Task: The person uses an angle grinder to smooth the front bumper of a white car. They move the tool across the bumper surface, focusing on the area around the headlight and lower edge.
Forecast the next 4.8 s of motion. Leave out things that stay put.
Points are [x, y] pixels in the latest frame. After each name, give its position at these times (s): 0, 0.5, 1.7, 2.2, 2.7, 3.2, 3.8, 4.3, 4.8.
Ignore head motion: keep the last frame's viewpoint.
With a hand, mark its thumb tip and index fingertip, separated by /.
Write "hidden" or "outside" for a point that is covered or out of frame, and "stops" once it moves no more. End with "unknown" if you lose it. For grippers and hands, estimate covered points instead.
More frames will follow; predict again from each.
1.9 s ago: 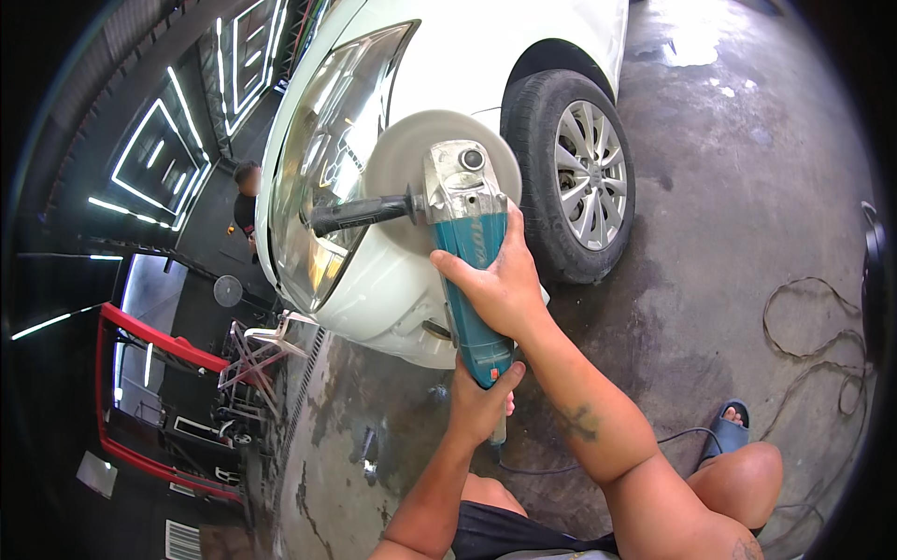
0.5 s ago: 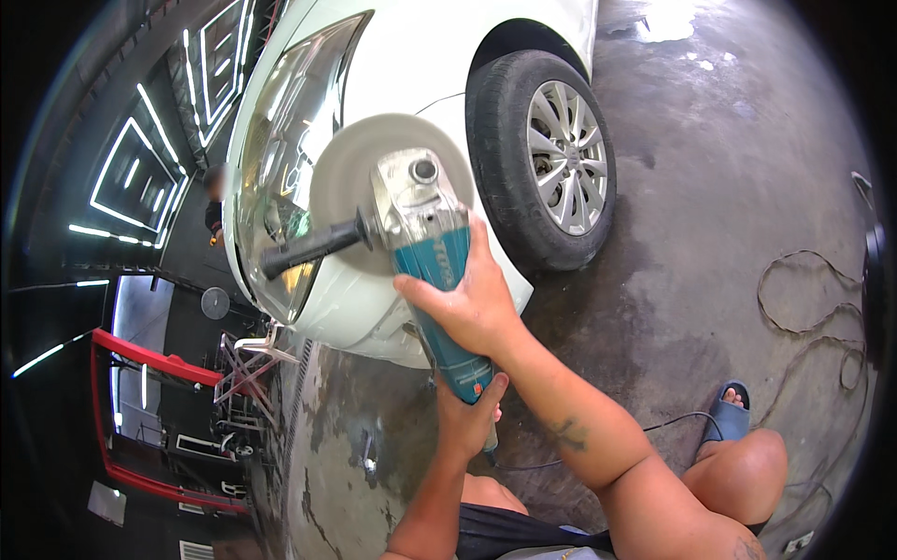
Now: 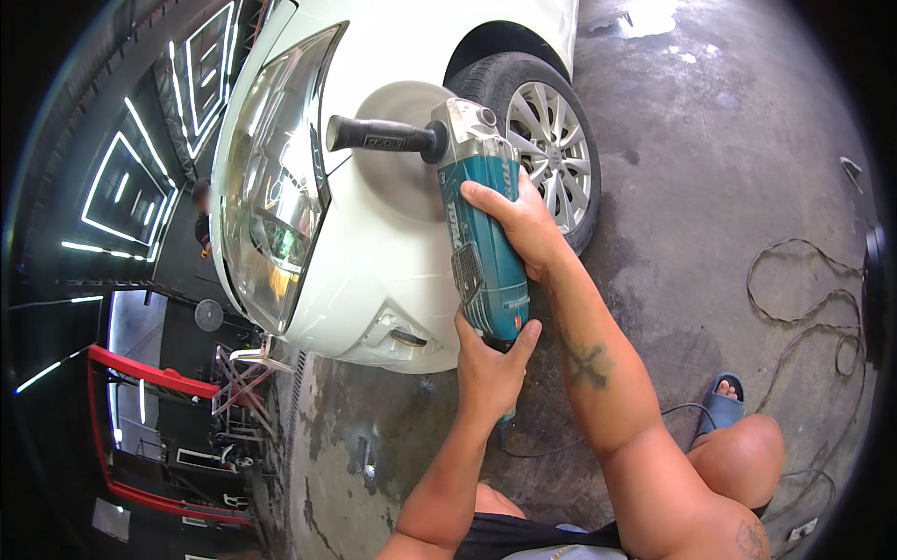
teal angle grinder with polishing pad: [474, 189] [490, 172] [444, 341] [424, 342] [507, 369] [501, 394] [522, 391] [535, 366] [471, 405]
left hand: [534, 328]/[484, 309] [553, 309]/[488, 292] [467, 436]/[434, 415] [442, 449]/[409, 429] [499, 458]/[459, 432] [493, 484]/[451, 456] [518, 479]/[476, 448] [533, 457]/[492, 426] [441, 497]/[412, 460]
right hand: [464, 190]/[479, 175] [482, 169]/[492, 164] [421, 372]/[464, 324] [400, 375]/[446, 323] [510, 369]/[508, 358] [509, 401]/[485, 402] [535, 389]/[504, 394] [549, 363]/[518, 375] [473, 423]/[453, 423]

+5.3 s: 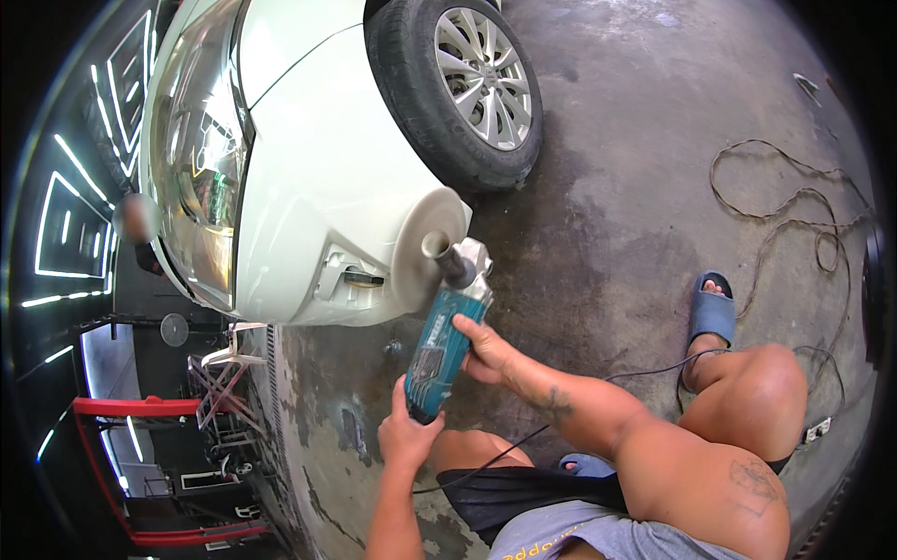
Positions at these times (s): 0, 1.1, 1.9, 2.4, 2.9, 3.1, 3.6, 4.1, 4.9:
teal angle grinder with polishing pad: [455, 301] [447, 328] [404, 321] [422, 209] [426, 220] [466, 258] [447, 283] [453, 289] [425, 334]
left hand: [440, 418]/[402, 379] [440, 425]/[403, 390] [387, 430]/[353, 392] [479, 342]/[425, 318] [407, 291]/[359, 275] [442, 315]/[416, 313] [471, 323]/[448, 313] [479, 324]/[457, 312] [436, 364]/[422, 362]
right hand: [455, 318]/[438, 317] [451, 341]/[435, 338] [386, 348]/[395, 323] [407, 285]/[420, 233] [480, 271]/[470, 206] [510, 308]/[475, 223] [494, 343]/[425, 248] [494, 347]/[427, 258] [453, 361]/[421, 308]

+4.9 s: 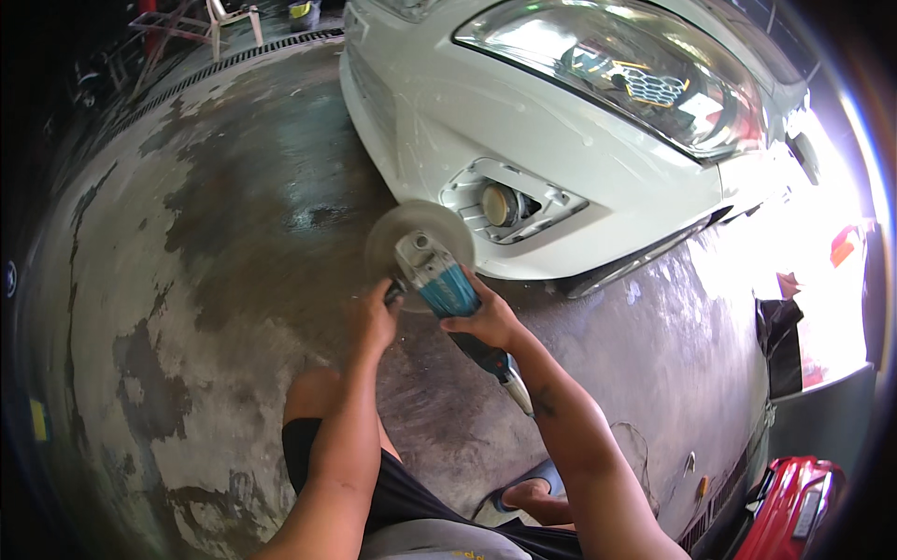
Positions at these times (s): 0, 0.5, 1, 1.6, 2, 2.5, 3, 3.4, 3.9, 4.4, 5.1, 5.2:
teal angle grinder with polishing pad: [437, 277] [494, 326] [436, 292] [518, 349] [438, 314] [488, 334] [468, 314] [430, 278] [434, 283] [513, 323] [584, 316] [575, 321]
left hand: [398, 298]/[389, 281] [461, 349]/[451, 336] [400, 311]/[393, 300] [486, 365]/[485, 358] [413, 336]/[407, 325] [466, 357]/[462, 347] [438, 335]/[432, 325] [396, 303]/[387, 288] [398, 303]/[394, 292] [478, 343]/[474, 335] [538, 335]/[536, 311] [530, 336]/[528, 315]
right hand: [444, 327]/[464, 263] [508, 380]/[523, 311] [446, 343]/[467, 279] [533, 390]/[541, 331] [469, 357]/[468, 298] [515, 377]/[515, 316] [483, 364]/[498, 297] [442, 334]/[468, 273] [443, 339]/[472, 278] [513, 385]/[545, 314] [579, 386]/[622, 305] [570, 387]/[611, 308]

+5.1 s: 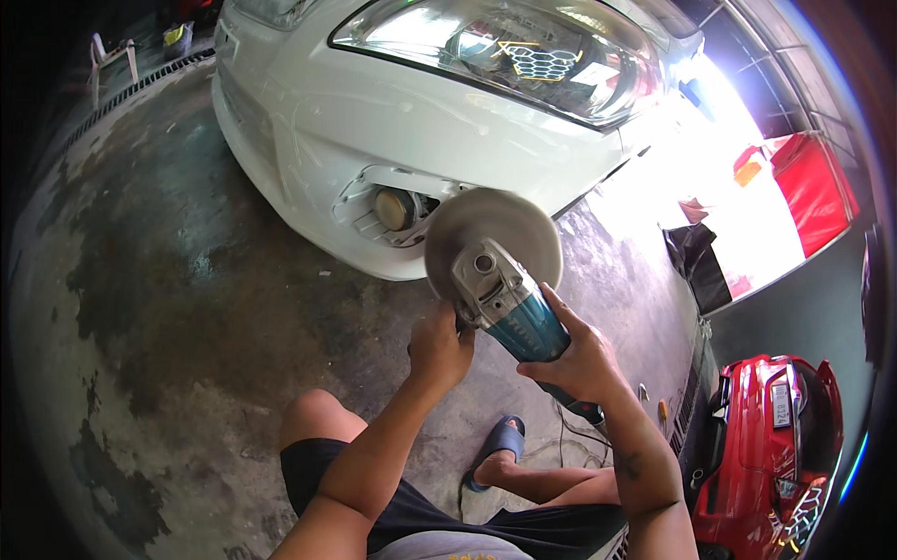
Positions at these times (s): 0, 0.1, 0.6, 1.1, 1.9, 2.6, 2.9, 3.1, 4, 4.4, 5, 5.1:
teal angle grinder with polishing pad: [509, 302] [501, 310] [426, 325] [351, 301] [364, 326] [436, 335] [477, 317] [504, 294] [534, 304] [511, 296] [563, 248] [552, 238]
left hand: [467, 331]/[459, 309] [458, 333]/[452, 314] [393, 352]/[388, 341] [323, 329]/[314, 320] [344, 352]/[336, 347] [421, 364]/[412, 358] [453, 345]/[444, 332] [467, 318]/[461, 298] [493, 335]/[484, 319] [474, 321]/[468, 302] [545, 245]/[581, 225] [536, 300]/[584, 270]
right hand: [523, 372]/[544, 285] [514, 375]/[534, 289] [447, 381]/[454, 306] [376, 352]/[382, 283] [396, 371]/[389, 307] [471, 368]/[455, 311] [506, 349]/[498, 292] [520, 335]/[527, 268] [564, 368]/[569, 283] [523, 356]/[539, 279] [518, 282]/[524, 246] [532, 272]/[530, 241]

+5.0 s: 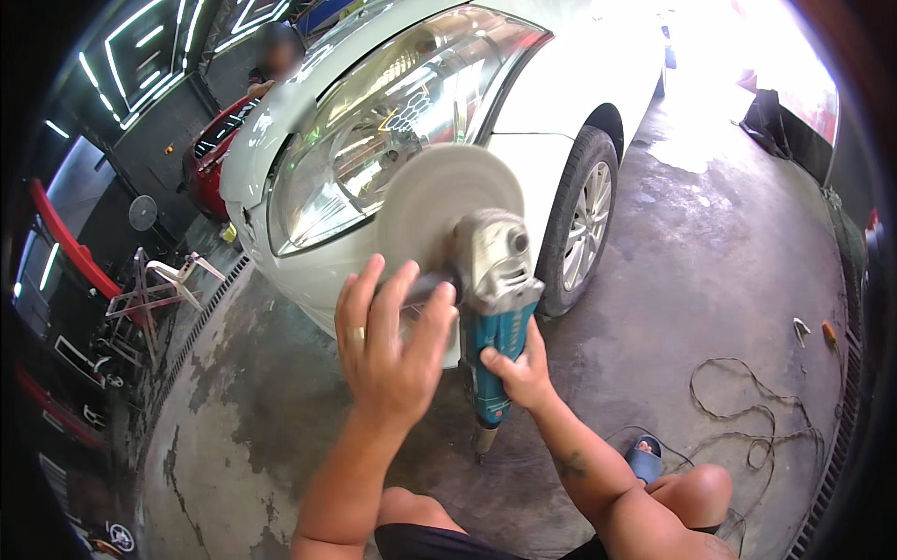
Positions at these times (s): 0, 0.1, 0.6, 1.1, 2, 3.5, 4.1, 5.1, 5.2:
teal angle grinder with polishing pad: [500, 301] [506, 287] [383, 317] [420, 235] [423, 298] [460, 319] [470, 300] [501, 261] [513, 254]
left hand: [447, 327]/[441, 303] [461, 379]/[436, 356] [405, 434]/[353, 394] [399, 396]/[342, 335] [437, 426]/[396, 379] [456, 423]/[419, 381] [479, 418]/[431, 380] [498, 400]/[439, 361] [506, 394]/[447, 355]
right hand: [482, 352]/[497, 305] [484, 339]/[495, 300] [371, 368]/[398, 312] [405, 272]/[419, 234] [419, 326]/[486, 267] [456, 338]/[515, 289] [468, 320]/[521, 266] [500, 276]/[547, 240] [510, 267]/[553, 238]

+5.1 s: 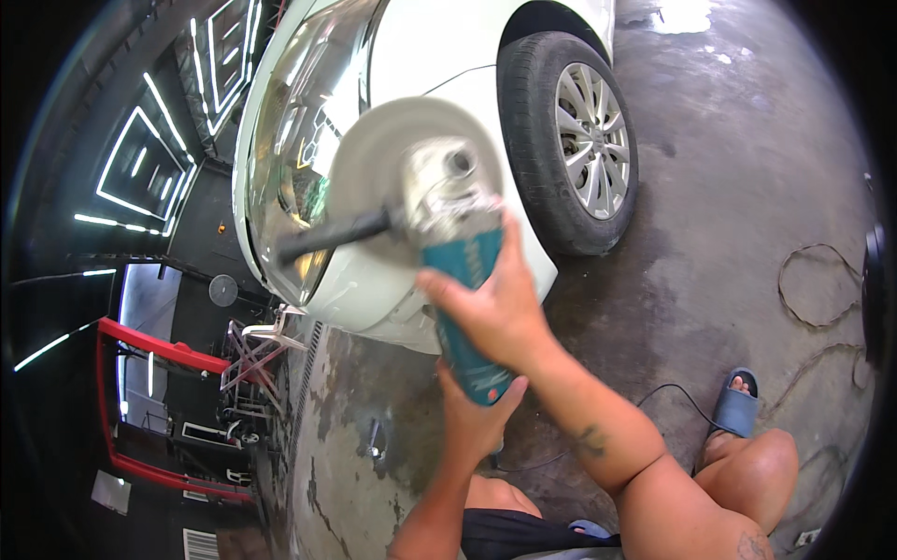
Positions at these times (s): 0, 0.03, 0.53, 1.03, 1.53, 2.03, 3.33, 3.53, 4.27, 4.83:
teal angle grinder with polishing pad: [460, 244] [470, 230] [504, 170] [514, 271] [501, 232] [480, 212] [438, 320] [380, 326] [344, 326] [461, 381]
left hand: [520, 383]/[459, 355] [526, 377]/[465, 346] [554, 336]/[497, 297] [552, 388]/[498, 352] [556, 372]/[497, 332] [541, 370]/[472, 333] [469, 432]/[419, 396] [420, 429]/[377, 390] [399, 425]/[353, 388] [411, 458]/[397, 415]
right hand: [421, 280]/[495, 199] [432, 264]/[504, 193] [467, 201]/[526, 149] [484, 294]/[532, 219] [464, 268]/[520, 186] [444, 253]/[496, 187] [415, 354]/[484, 286] [358, 363]/[428, 292] [327, 364]/[398, 292] [449, 401]/[449, 387]

